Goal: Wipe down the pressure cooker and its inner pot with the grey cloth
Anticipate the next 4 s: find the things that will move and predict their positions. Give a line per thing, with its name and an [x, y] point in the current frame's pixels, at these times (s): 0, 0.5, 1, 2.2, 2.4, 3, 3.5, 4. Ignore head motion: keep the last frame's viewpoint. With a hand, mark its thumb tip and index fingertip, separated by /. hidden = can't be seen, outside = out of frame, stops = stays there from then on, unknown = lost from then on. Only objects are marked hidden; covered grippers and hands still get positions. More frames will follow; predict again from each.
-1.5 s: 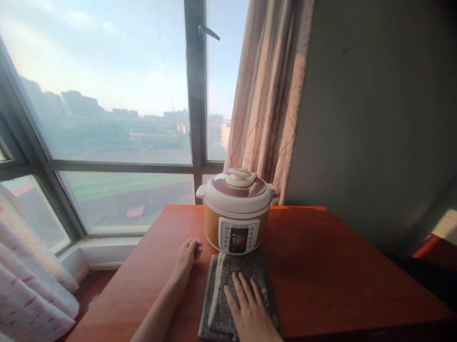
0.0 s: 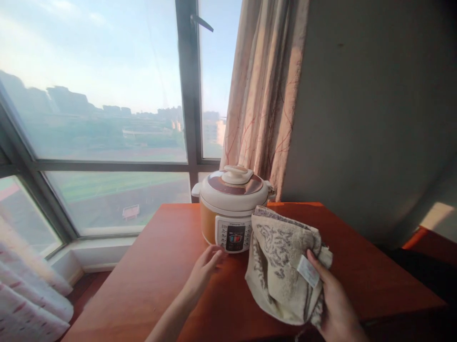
grey patterned cloth: [286, 266] [268, 278] [245, 288] [252, 286] [250, 254] [247, 191] [252, 178] [250, 172]
left hand: [224, 251]/[226, 253] [243, 276]/[246, 280] [241, 285]/[243, 280] [245, 270]/[258, 268] [227, 241]/[237, 240] [201, 183]/[200, 179] [202, 179]/[207, 184] [202, 182]/[207, 181]
right hand: [303, 251]/[288, 251] [284, 266]/[279, 261] [252, 312]/[239, 278] [252, 296]/[249, 283] unknown

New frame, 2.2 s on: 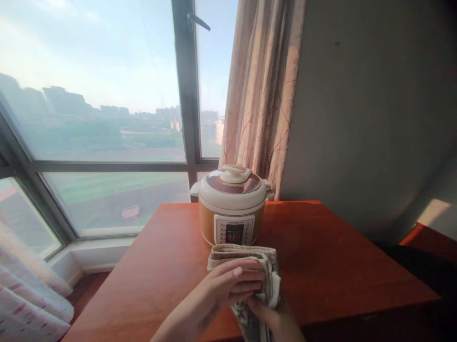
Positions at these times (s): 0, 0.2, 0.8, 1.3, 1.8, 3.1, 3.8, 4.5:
grey patterned cloth: [250, 283] [248, 253] [245, 190] [250, 176] [248, 171] [253, 180] [254, 177] [257, 183]
left hand: [243, 268]/[256, 265] [224, 239]/[234, 238] [199, 182]/[198, 179] [200, 178]/[206, 183] [200, 181]/[205, 181] [199, 188]/[203, 182] [200, 187]/[203, 182] [202, 192]/[206, 186]

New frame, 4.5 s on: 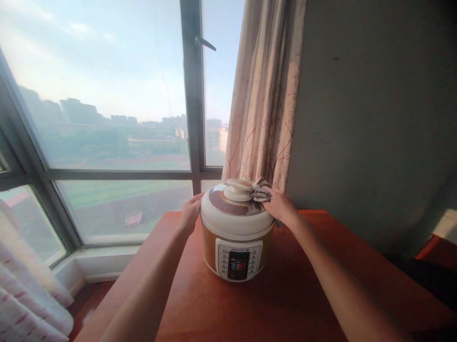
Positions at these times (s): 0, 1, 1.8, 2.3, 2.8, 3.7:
grey patterned cloth: [261, 192] [262, 199] [255, 217] [217, 201] [217, 210] [271, 206]
right hand: [261, 199]/[259, 188] [260, 212]/[256, 193] [246, 240]/[241, 213] [195, 214]/[196, 201] [199, 219]/[198, 207] [269, 220]/[268, 199]

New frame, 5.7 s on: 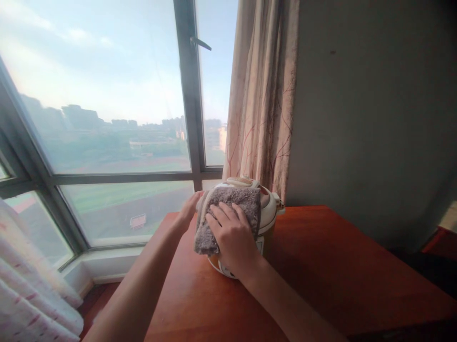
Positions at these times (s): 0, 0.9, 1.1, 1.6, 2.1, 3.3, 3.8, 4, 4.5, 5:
grey patterned cloth: [228, 217] [264, 184] [260, 179] [238, 176] [258, 180] [266, 196] [264, 183] [260, 178] [265, 193] [260, 225]
right hand: [212, 234]/[206, 215] [253, 179]/[250, 175] [246, 173]/[244, 173] [235, 177]/[230, 178] [253, 180]/[248, 176] [270, 205]/[259, 190] [254, 184]/[247, 179] [249, 179]/[247, 177] [273, 198]/[260, 186] [262, 245]/[253, 214]

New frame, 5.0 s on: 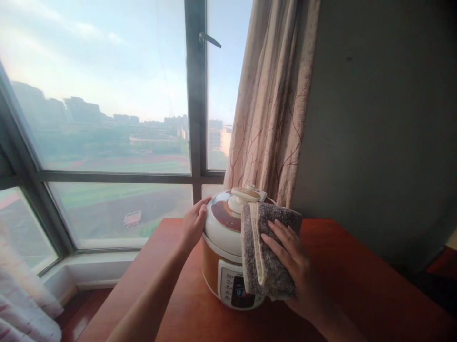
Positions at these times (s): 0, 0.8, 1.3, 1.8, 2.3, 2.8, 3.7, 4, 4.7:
grey patterned cloth: [270, 249] [252, 182] [231, 182] [258, 189] [276, 229] [271, 208] [265, 235] [241, 234] [173, 228]
left hand: [205, 204]/[212, 199] [204, 205]/[212, 199] [206, 205]/[212, 199] [206, 205]/[212, 200] [205, 205]/[211, 199] [206, 205]/[212, 200] [203, 205]/[209, 198] [202, 251]/[211, 255] [161, 220]/[173, 207]
right hand: [271, 273]/[263, 236] [237, 176]/[237, 174] [231, 185]/[227, 187] [254, 189]/[250, 187] [283, 254]/[261, 219] [284, 223]/[269, 201] [264, 264]/[236, 228] [241, 258]/[225, 211] [227, 240]/[223, 200]

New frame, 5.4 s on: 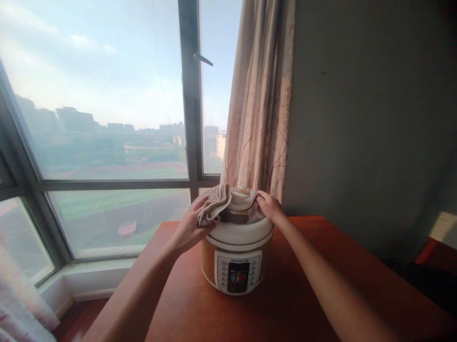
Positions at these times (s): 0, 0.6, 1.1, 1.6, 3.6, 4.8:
grey patterned cloth: [214, 204] [223, 214] [214, 195] [211, 200] [250, 184] hidden
left hand: [217, 221]/[221, 203] [219, 239]/[231, 213] [222, 197]/[224, 195] [219, 205]/[228, 194] [256, 183]/[253, 191] unknown

